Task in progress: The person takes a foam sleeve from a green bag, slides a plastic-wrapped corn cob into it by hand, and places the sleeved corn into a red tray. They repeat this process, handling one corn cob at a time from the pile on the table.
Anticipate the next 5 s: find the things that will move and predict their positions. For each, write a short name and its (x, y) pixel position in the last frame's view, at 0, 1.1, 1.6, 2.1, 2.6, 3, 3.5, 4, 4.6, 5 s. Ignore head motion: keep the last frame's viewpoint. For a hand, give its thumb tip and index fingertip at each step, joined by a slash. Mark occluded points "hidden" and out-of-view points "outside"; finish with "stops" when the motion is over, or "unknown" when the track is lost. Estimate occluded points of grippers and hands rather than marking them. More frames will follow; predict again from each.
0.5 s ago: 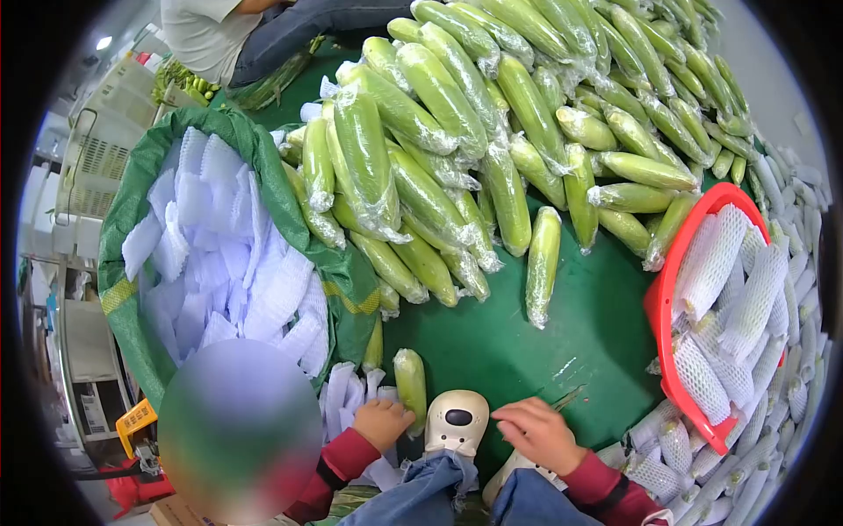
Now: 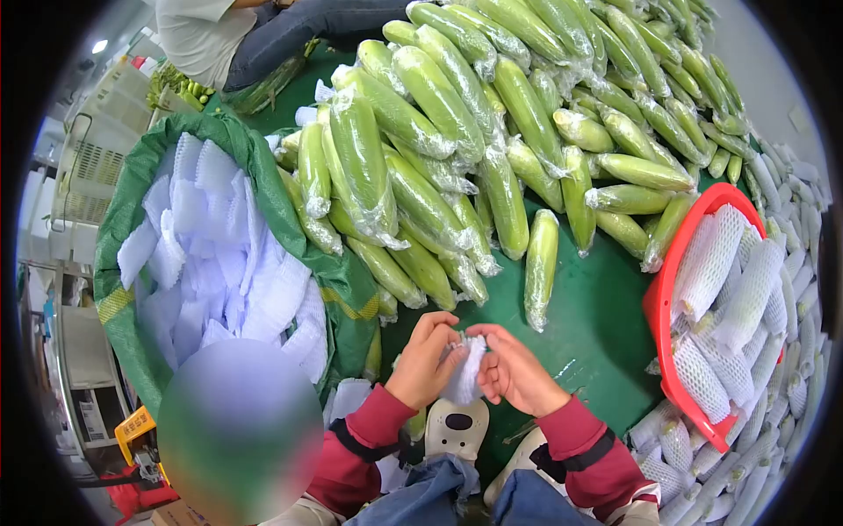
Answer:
white foam net sleeve: (464, 370) (419, 378) (480, 375) (456, 351) (478, 409) (506, 385) (771, 297) (763, 299) stops
plastic-wrapped corn cob: (416, 418) hidden hidden (459, 351) (460, 434) (508, 421) (771, 302) (763, 302) stops
white foam net sleeve: hidden hidden hidden hidden hidden (286, 277) (342, 329) (488, 438) (540, 315) (539, 362)
plastic-wrapped corn cob: (540, 268) (540, 268) (540, 268) (540, 268) (540, 268) (540, 268) (540, 268) (540, 268) (543, 257) (532, 349)
left hand: (461, 350)/(457, 343) (408, 355)/(409, 361) (445, 336)/(467, 340) (465, 329)/(479, 329) (431, 353)/(433, 345) (285, 288)/(266, 253) (322, 311)/(293, 241) (518, 363)/(507, 360) (520, 293)/(530, 272) (510, 327)/(519, 330)
right hand: (480, 347)/(469, 336) (439, 370)/(436, 359) (507, 338)/(501, 329) (500, 321)/(492, 325) (485, 393)/(435, 386) (537, 407)/(518, 328) (758, 309)/(781, 280) (518, 377)/(507, 377) (543, 313)/(549, 279) (551, 331)/(540, 338)

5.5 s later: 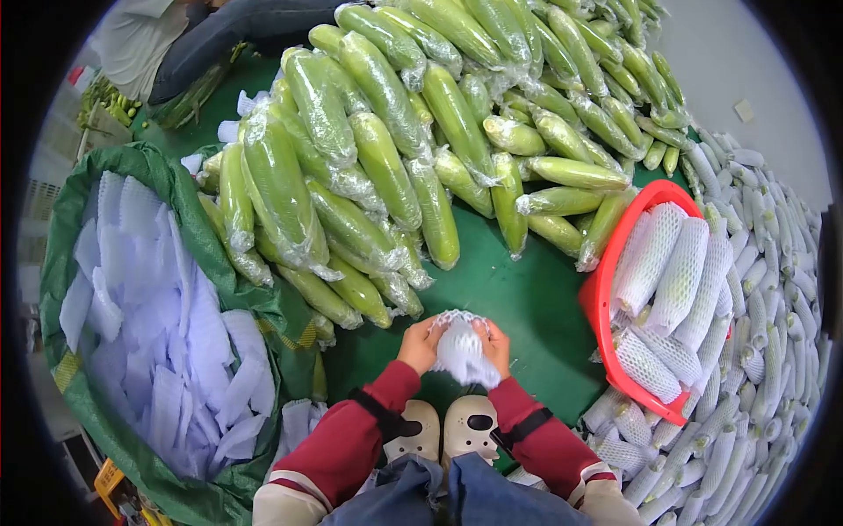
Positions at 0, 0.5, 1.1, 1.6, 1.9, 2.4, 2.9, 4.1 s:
white foam net sleeve: (462, 350) (471, 356) (456, 399) (454, 416) (450, 397) (620, 347) (726, 316) (726, 316)
plastic-wrapped corn cob: (460, 347) (467, 352) (456, 402) (454, 419) (450, 397) (621, 347) (726, 316) (726, 316)
white foam net sleeve: hidden hidden hidden hidden hidden (247, 365) (342, 399) (435, 350)
left hand: (443, 325)/(448, 319) (441, 332)/(445, 333) (429, 357)/(443, 364) (441, 359)/(446, 360) (414, 352)/(417, 347) (242, 391)/(245, 358) (298, 359)/(294, 332) (406, 354)/(420, 340)
right hand: (474, 323)/(469, 335) (479, 323)/(469, 335) (463, 345)/(461, 363) (474, 339)/(463, 353) (455, 362)/(424, 369) (636, 377)/(675, 310) (714, 314)/(742, 288) (454, 351)/(439, 334)

